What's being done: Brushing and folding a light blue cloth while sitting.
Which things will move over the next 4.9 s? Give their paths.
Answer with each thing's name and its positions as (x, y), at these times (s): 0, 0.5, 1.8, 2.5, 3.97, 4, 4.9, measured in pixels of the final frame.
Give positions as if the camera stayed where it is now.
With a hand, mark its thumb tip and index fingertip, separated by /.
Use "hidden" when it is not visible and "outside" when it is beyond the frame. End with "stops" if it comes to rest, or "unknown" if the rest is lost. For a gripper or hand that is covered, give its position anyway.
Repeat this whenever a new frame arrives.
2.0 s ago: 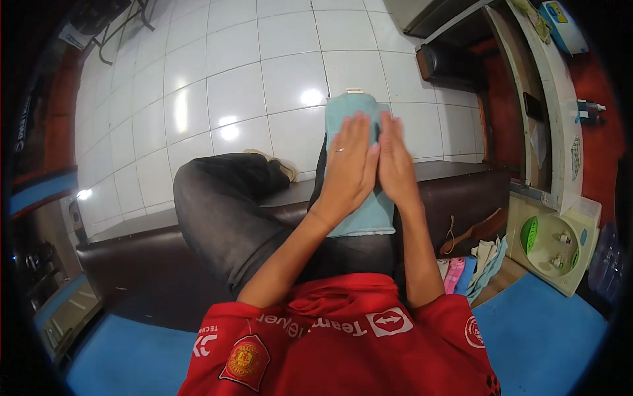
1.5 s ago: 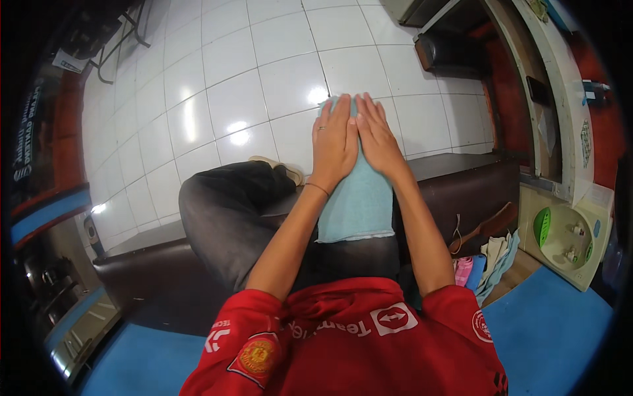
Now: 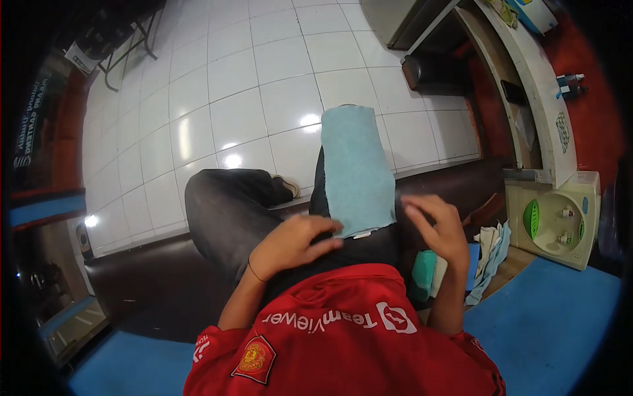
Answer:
light blue cloth: (356, 170) (351, 168) (352, 165) (354, 173) (361, 203) (362, 202) (371, 168)
left hand: (335, 246)/(340, 232) (385, 233)/(390, 214) (389, 238)/(390, 221) (324, 169)/(320, 165) (331, 266)/(339, 261) (333, 263)/(340, 258) (365, 158)/(364, 139)
right hand: (404, 221)/(401, 208) (338, 129)/(346, 101) (330, 128)/(356, 100) (391, 207)/(397, 192) (403, 255)/(399, 247) (403, 251)/(399, 242) (401, 153)/(395, 145)

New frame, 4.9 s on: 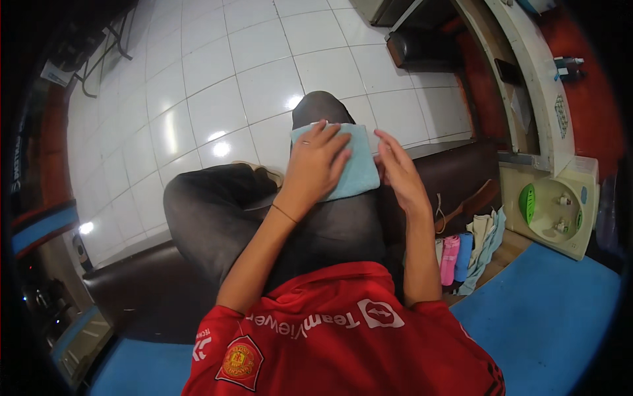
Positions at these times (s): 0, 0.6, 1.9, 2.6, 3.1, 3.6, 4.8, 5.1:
light blue cloth: (348, 163) (344, 162) (322, 163) (317, 167) (320, 164) (323, 161) (393, 139) (323, 160)
left hand: (343, 151)/(341, 130) (346, 159)/(338, 129) (314, 190)/(303, 174) (318, 192)/(307, 158) (319, 199)/(304, 171) (308, 185)/(296, 170) (343, 136)/(367, 151) (310, 147)/(312, 151)
right hand: (383, 143)/(377, 132) (379, 152)/(382, 138) (331, 144)/(330, 116) unknown

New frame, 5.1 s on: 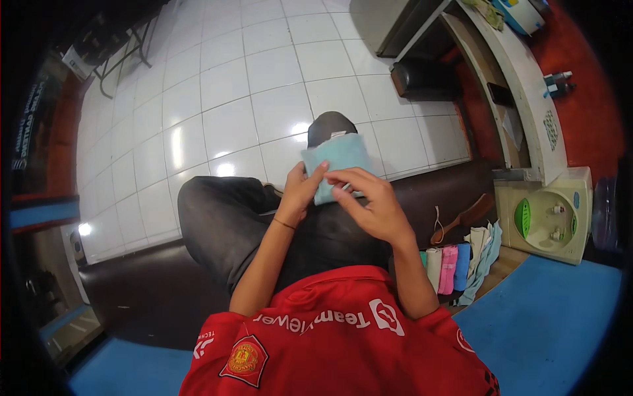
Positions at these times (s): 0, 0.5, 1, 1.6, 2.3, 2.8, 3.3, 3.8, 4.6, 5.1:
left hand: (323, 158)/(324, 164) (305, 155)/(294, 144) (327, 177)/(313, 155) (342, 159)/(341, 139) (347, 202)/(357, 183) (345, 203)/(352, 191) (332, 194)/(332, 185) (323, 195)/(327, 182) (341, 194)/(345, 180) (334, 180)/(335, 168)
right hand: (335, 196)/(326, 178) (342, 154)/(350, 131) (344, 154)/(353, 131) (351, 151)/(356, 132) (370, 190)/(375, 170) (370, 202)/(370, 190) (375, 184)/(377, 186) (377, 185)/(375, 179) (367, 193)/(366, 182) (371, 184)/(363, 176)

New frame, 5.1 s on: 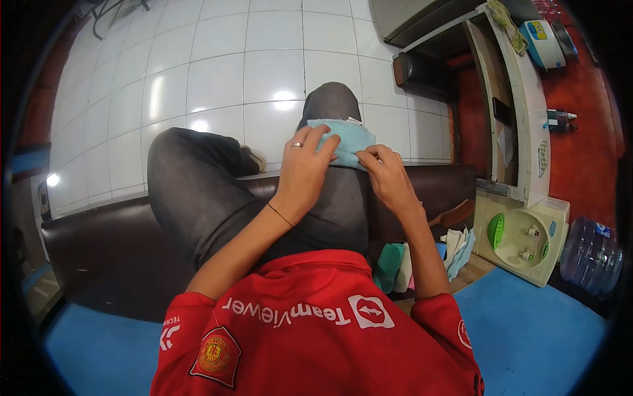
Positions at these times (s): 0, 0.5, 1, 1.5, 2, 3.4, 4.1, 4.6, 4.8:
light blue cloth: (342, 143) (342, 138) (344, 150) (344, 142) (353, 140) (402, 202) (421, 242) (405, 272) (394, 270)
left hand: (331, 154)/(335, 141) (340, 166)/(341, 148) (332, 163)/(338, 153) (344, 163)/(350, 149) (343, 135)/(344, 131) (346, 193)/(352, 179) (387, 218)/(387, 204) (387, 250)/(382, 239) (378, 253)/(382, 225)
right hand: (365, 166)/(360, 155) (363, 167)/(360, 154) (363, 168)/(360, 155) (367, 157)/(362, 148) (360, 148)/(363, 136) (368, 173)/(363, 143) (376, 243)/(386, 231) (376, 267)/(383, 265) (375, 259)/(388, 263)

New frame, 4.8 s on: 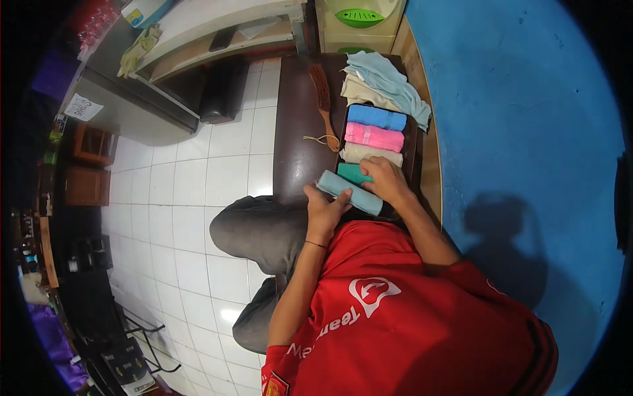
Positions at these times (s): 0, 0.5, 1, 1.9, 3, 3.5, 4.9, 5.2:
light blue cloth: (349, 193) (364, 189) (344, 181) (358, 191) hidden hidden hidden hidden
light blue cloth: (392, 83) (392, 83) (392, 83) (388, 77) (205, 304) (213, 306) (243, 275) (177, 274)
left hand: (349, 190)/(327, 178) (364, 189)/(342, 171) (351, 188)/(348, 178) (310, 203)/(305, 193) (205, 324)/(203, 315) (200, 323)/(205, 321) (227, 299)/(227, 297) (205, 310)/(197, 304)
right hand: (366, 183)/(369, 172) (371, 179)/(369, 172) (367, 188)/(365, 186) (393, 62)/(397, 62) (213, 252)/(215, 244) (205, 288)/(205, 280) (223, 243)/(220, 242) (188, 238)/(179, 241)

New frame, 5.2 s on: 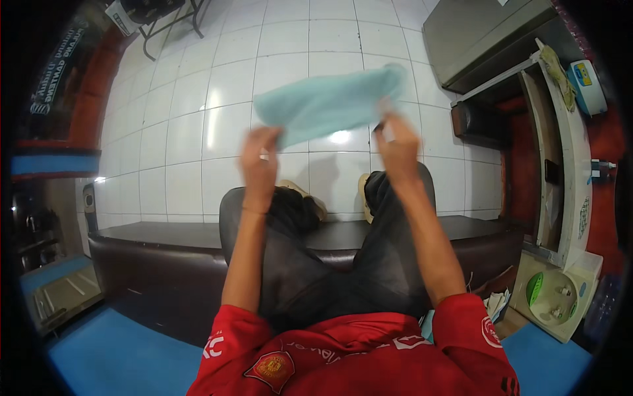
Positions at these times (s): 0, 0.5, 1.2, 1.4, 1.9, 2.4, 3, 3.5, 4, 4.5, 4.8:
light blue cloth: (329, 104) (333, 104) (386, 161) (405, 215) (401, 241) (398, 233) (400, 233) (393, 230) stops
left hand: (272, 141)/(278, 128) (257, 131)/(262, 116) (298, 164)/(303, 154) (340, 250)/(354, 243) (344, 274)/(355, 267) (388, 261)/(394, 239) (398, 249)/(392, 217) (395, 246)/(392, 217) (399, 246)/(396, 216) (400, 247)/(389, 214) (401, 249)/(389, 215)
right hand: (382, 128)/(375, 112) (408, 111)/(403, 92) (469, 175)/(471, 163) (478, 258)/(483, 249) (451, 287)/(454, 282) (428, 232)/(429, 227) (463, 194)/(468, 189) (428, 221)/(425, 220) (423, 226)/(422, 221) (432, 205)/(431, 201) (417, 187)/(419, 184)

